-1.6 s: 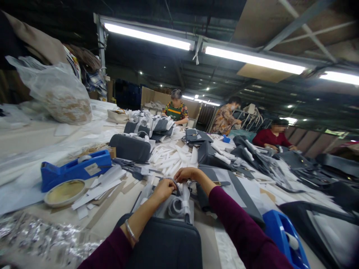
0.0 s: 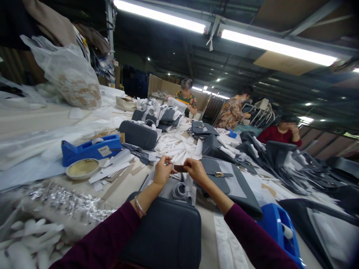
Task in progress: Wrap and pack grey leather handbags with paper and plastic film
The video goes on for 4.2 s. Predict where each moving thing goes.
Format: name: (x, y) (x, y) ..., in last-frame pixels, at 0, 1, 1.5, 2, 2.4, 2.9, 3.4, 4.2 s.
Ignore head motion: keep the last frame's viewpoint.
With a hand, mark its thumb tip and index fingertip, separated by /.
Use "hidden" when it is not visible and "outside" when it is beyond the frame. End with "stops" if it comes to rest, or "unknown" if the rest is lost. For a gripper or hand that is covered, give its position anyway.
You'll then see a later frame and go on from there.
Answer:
small brown card piece: (181, 169) (187, 170) (191, 170) (194, 159) hidden hidden hidden hidden
left hand: (171, 166)/(172, 160) (176, 169)/(181, 167) (179, 172)/(184, 171) (176, 172)/(183, 171) (175, 177)/(177, 178) (175, 177)/(178, 178) stops
right hand: (186, 168)/(185, 168) (188, 173)/(186, 173) (193, 172)/(189, 174) (192, 160)/(189, 159) (194, 176)/(191, 173) outside unknown

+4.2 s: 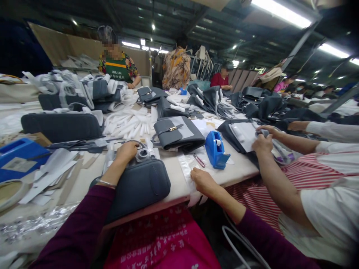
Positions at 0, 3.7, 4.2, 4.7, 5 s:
left hand: (135, 148)/(139, 147) (124, 145)/(124, 145) (114, 143)/(113, 139) (110, 140)/(109, 136) (114, 138)/(116, 136)

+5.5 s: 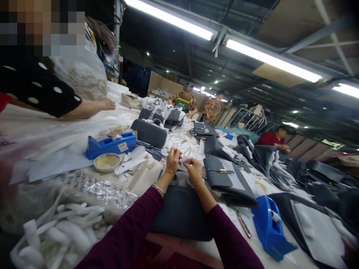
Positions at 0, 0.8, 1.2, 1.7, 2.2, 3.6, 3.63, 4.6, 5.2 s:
clear plastic film strip: (182, 164) (179, 198) (179, 203) (178, 201) (175, 207) (187, 206) (186, 207) (174, 251) (174, 248)
left hand: (179, 152)/(182, 154) (188, 170)/(187, 172) (192, 171)/(187, 172) (191, 169)/(188, 171) (183, 194)/(186, 194) (178, 221)/(188, 212) (178, 223)/(188, 212) (176, 228)/(188, 214) (175, 230)/(185, 213)
right hand: (184, 163)/(184, 164) (180, 200)/(179, 205) (181, 209)/(178, 213) (176, 233)/(173, 220) unknown

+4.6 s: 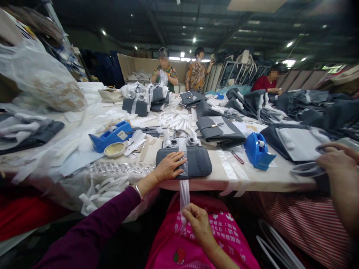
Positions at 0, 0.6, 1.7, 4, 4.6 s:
clear plastic film strip: (184, 183) (181, 178) (182, 162) stops
left hand: (182, 171)/(188, 160) (182, 173)/(186, 160) (183, 168)/(184, 156) (186, 157)/(188, 148) (186, 158)/(188, 150)
right hand: (184, 212)/(185, 215) (191, 198)/(179, 196) (180, 146)/(182, 148) (273, 158)/(271, 161) (269, 165)/(265, 170)

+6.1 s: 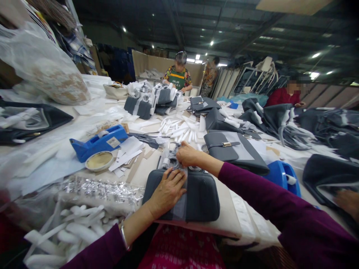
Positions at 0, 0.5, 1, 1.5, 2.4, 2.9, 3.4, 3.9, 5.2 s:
grey leather handbag with wrapped handles: (181, 193) (181, 193) (181, 193) (181, 192) (173, 208) (179, 206) (196, 198) (202, 197) (201, 193)
clear plastic film strip: (181, 196) (180, 196) (181, 197) (180, 191) (174, 207) (179, 212) (195, 203) (205, 199) (208, 192)
left hand: (186, 190)/(190, 178) (185, 192)/(190, 181) (182, 196)/(192, 190) (163, 177)/(154, 166) (153, 193)/(150, 183) (214, 177)/(221, 178) (218, 182)/(214, 188) (216, 181)/(214, 187) (222, 196)/(210, 180)
right hand: (183, 165)/(181, 160) (186, 150)/(187, 147) (188, 168)/(184, 161) (207, 178)/(209, 175) (207, 197)/(201, 190) (210, 203)/(210, 190) (227, 214)/(220, 197) (220, 195)/(215, 181) (214, 211)/(216, 192)

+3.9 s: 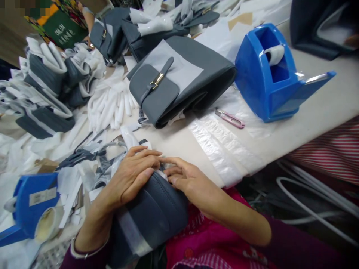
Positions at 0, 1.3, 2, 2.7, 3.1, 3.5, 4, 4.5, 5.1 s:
grey leather handbag with wrapped handles: (145, 208) (143, 204) (141, 209) (139, 208) (119, 193) (123, 201) (129, 210) (130, 225) (138, 216)
clear plastic film strip: (131, 230) (125, 221) (124, 228) (113, 232) (112, 233) (110, 234) (109, 235) (107, 262) (109, 243)
white paper strip: (125, 76) (125, 76) (125, 76) (125, 76) (125, 76) (112, 86) (113, 84) (250, 149) (194, 186)
left hand: (152, 171)/(162, 172) (147, 213)/(150, 170) (147, 215)/(153, 183) (154, 209)/(155, 188) (153, 197)/(153, 185) unknown
right hand: (171, 181)/(160, 162) (163, 220)/(154, 192) (157, 231)/(150, 226) (176, 216)/(161, 202) (146, 161)/(145, 166) (104, 97)/(99, 90) (96, 91)/(88, 76) unknown

